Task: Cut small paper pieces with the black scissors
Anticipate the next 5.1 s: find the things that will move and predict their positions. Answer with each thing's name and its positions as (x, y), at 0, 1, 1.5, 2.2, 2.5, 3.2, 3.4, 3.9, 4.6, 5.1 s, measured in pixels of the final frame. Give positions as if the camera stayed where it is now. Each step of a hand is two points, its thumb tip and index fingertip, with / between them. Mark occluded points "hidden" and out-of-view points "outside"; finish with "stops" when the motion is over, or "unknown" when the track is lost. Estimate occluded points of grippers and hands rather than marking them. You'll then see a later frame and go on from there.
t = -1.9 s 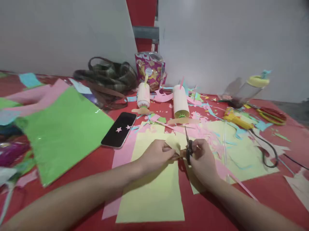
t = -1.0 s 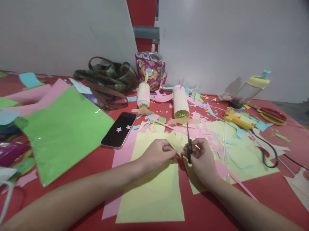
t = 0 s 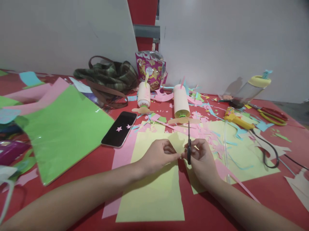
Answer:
black scissors: (189, 147) (188, 148) (190, 147) (183, 151) (181, 155) (179, 157) (178, 157) (177, 161) (174, 169) (173, 169)
small yellow paper piece: (178, 142) (178, 142) (181, 141) (167, 121) (172, 126) (174, 128) (174, 129) (173, 132) (165, 142) (163, 145)
left hand: (185, 154)/(178, 155) (180, 154)/(176, 154) (183, 153)/(180, 165) (170, 132)/(166, 143) (171, 138)/(166, 147) (171, 142)/(163, 151) (170, 143)/(162, 152) (166, 147)/(162, 154) (157, 155)/(147, 160) (153, 157)/(148, 164)
right hand: (183, 153)/(194, 146) (183, 155)/(193, 147) (185, 154)/(194, 146) (185, 165)/(186, 155) (187, 171)/(185, 159) (180, 170)/(183, 161) (179, 171)/(183, 161) (180, 176)/(182, 164) (175, 183)/(179, 169) (173, 182)/(178, 170)

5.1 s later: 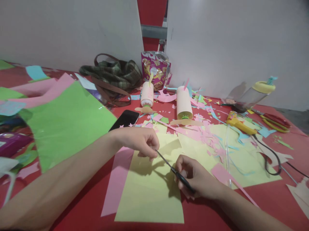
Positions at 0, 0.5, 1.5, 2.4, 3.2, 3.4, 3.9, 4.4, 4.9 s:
black scissors: (174, 171) (183, 156) (189, 156) (186, 158) (186, 152) (182, 156) stops
small yellow paper piece: (166, 145) (169, 157) (178, 169) (177, 170) (173, 135) (174, 136) (175, 140) stops
left hand: (155, 157)/(150, 163) (168, 156)/(165, 164) (175, 167)/(169, 175) (176, 168)/(173, 175) (173, 135)/(170, 143) (174, 136)/(170, 144) (173, 141)/(171, 149) stops
right hand: (174, 184)/(179, 171) (182, 169)/(188, 161) (178, 168)/(190, 160) (175, 171)/(186, 160) (183, 165)/(187, 158) (187, 174)/(183, 160) (188, 176)/(182, 163) (188, 172)/(181, 164) (187, 169)/(182, 164)

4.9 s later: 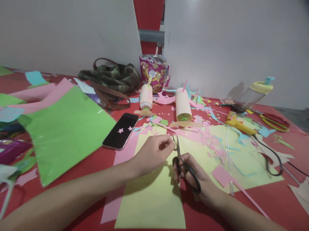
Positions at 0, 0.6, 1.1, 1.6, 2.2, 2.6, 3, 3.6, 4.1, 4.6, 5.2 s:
black scissors: (180, 159) (180, 159) (180, 159) (180, 159) (178, 161) (181, 159) (189, 156) (188, 157) (187, 158) (192, 154) (191, 155)
small yellow paper piece: (175, 145) (176, 146) (176, 146) (176, 146) (172, 145) (174, 153) (179, 169) (178, 172) (178, 173) (180, 165) (181, 163)
left hand: (174, 145)/(172, 153) (176, 146)/(173, 155) (176, 146)/(173, 156) (174, 145)/(172, 154) (172, 147)/(167, 154) (173, 150)/(171, 159) (174, 173)/(169, 179) (172, 170)/(169, 176) (175, 170)/(173, 179) (178, 164)/(178, 166) (178, 164)/(177, 172)
right hand: (187, 173)/(183, 167) (187, 173)/(183, 168) (187, 172)/(183, 168) (186, 173)/(182, 168) (184, 174)/(183, 170) (183, 171)/(187, 164) (179, 169)/(191, 158) (178, 171)/(191, 159) (177, 174)/(189, 160) (183, 164)/(194, 156) (182, 165)/(193, 156)

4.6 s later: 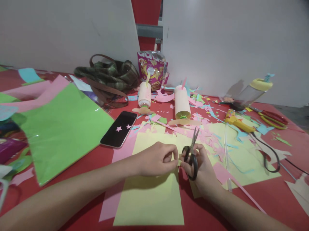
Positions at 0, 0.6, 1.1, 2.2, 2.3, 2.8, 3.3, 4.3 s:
black scissors: (191, 152) (190, 153) (182, 156) (178, 157) (178, 157) (178, 157) (178, 157) (179, 159)
small yellow paper piece: (179, 163) (179, 161) (172, 138) (174, 147) stops
left hand: (177, 162)/(176, 163) (177, 162)/(175, 170) (172, 138)/(169, 146) (173, 146)/(171, 154) (173, 146)/(170, 155) (174, 148)/(172, 156) (176, 148)/(173, 157) (174, 147)/(170, 155)
right hand: (181, 162)/(193, 154) (181, 163)/(192, 154) (183, 172)/(184, 161) (188, 175)/(180, 163) (187, 175)/(181, 163) (189, 177)/(181, 164) (189, 175)/(181, 166) (189, 175)/(182, 167)

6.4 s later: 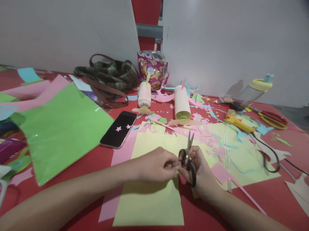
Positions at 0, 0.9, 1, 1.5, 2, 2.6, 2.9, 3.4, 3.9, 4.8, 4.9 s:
black scissors: (188, 157) (191, 152) (192, 151) (184, 152) (180, 151) (177, 149) stops
small yellow paper piece: (177, 170) (181, 162) (180, 159) (177, 141) (176, 133) (174, 135) stops
left hand: (173, 171)/(167, 174) (178, 163)/(176, 172) (178, 161)/(175, 169) (175, 141)/(172, 147) (175, 133)/(175, 140) (174, 137)/(173, 144) (172, 137)/(171, 145) (172, 137)/(169, 146) (174, 138)/(172, 146) (172, 137)/(170, 145) (171, 137)/(169, 146)
right hand: (176, 169)/(190, 158) (182, 162)/(193, 153) (182, 162)/(193, 153) (183, 167)/(185, 155) (189, 164)/(182, 156) (182, 160)/(178, 154) (188, 157)/(180, 154) (185, 160)/(178, 155) (185, 160)/(179, 156) (183, 156)/(179, 154) (184, 157)/(179, 155)

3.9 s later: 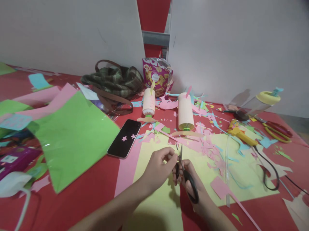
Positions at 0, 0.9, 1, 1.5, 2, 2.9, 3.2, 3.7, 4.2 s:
black scissors: (180, 166) (180, 167) (180, 167) (180, 168) (178, 171) (181, 167) (190, 166) (188, 167) (193, 164)
small yellow paper piece: (177, 155) (177, 153) (177, 153) (176, 154) (174, 155) (171, 164) (179, 175) (179, 177) (183, 174)
left hand: (178, 157)/(176, 165) (175, 155)/(174, 162) (175, 155)/(173, 163) (175, 156)/(173, 163) (173, 156)/(169, 162) (170, 162)/(166, 167) (176, 177)/(172, 182) (175, 177)/(173, 183) (181, 173)/(179, 181)
right hand: (188, 183)/(182, 173) (186, 179)/(182, 172) (187, 180)/(182, 173) (187, 183)/(182, 176) (185, 184)/(181, 177) (178, 177)/(184, 172) (180, 178)/(191, 167) (178, 178)/(190, 168) (183, 173)/(195, 165)

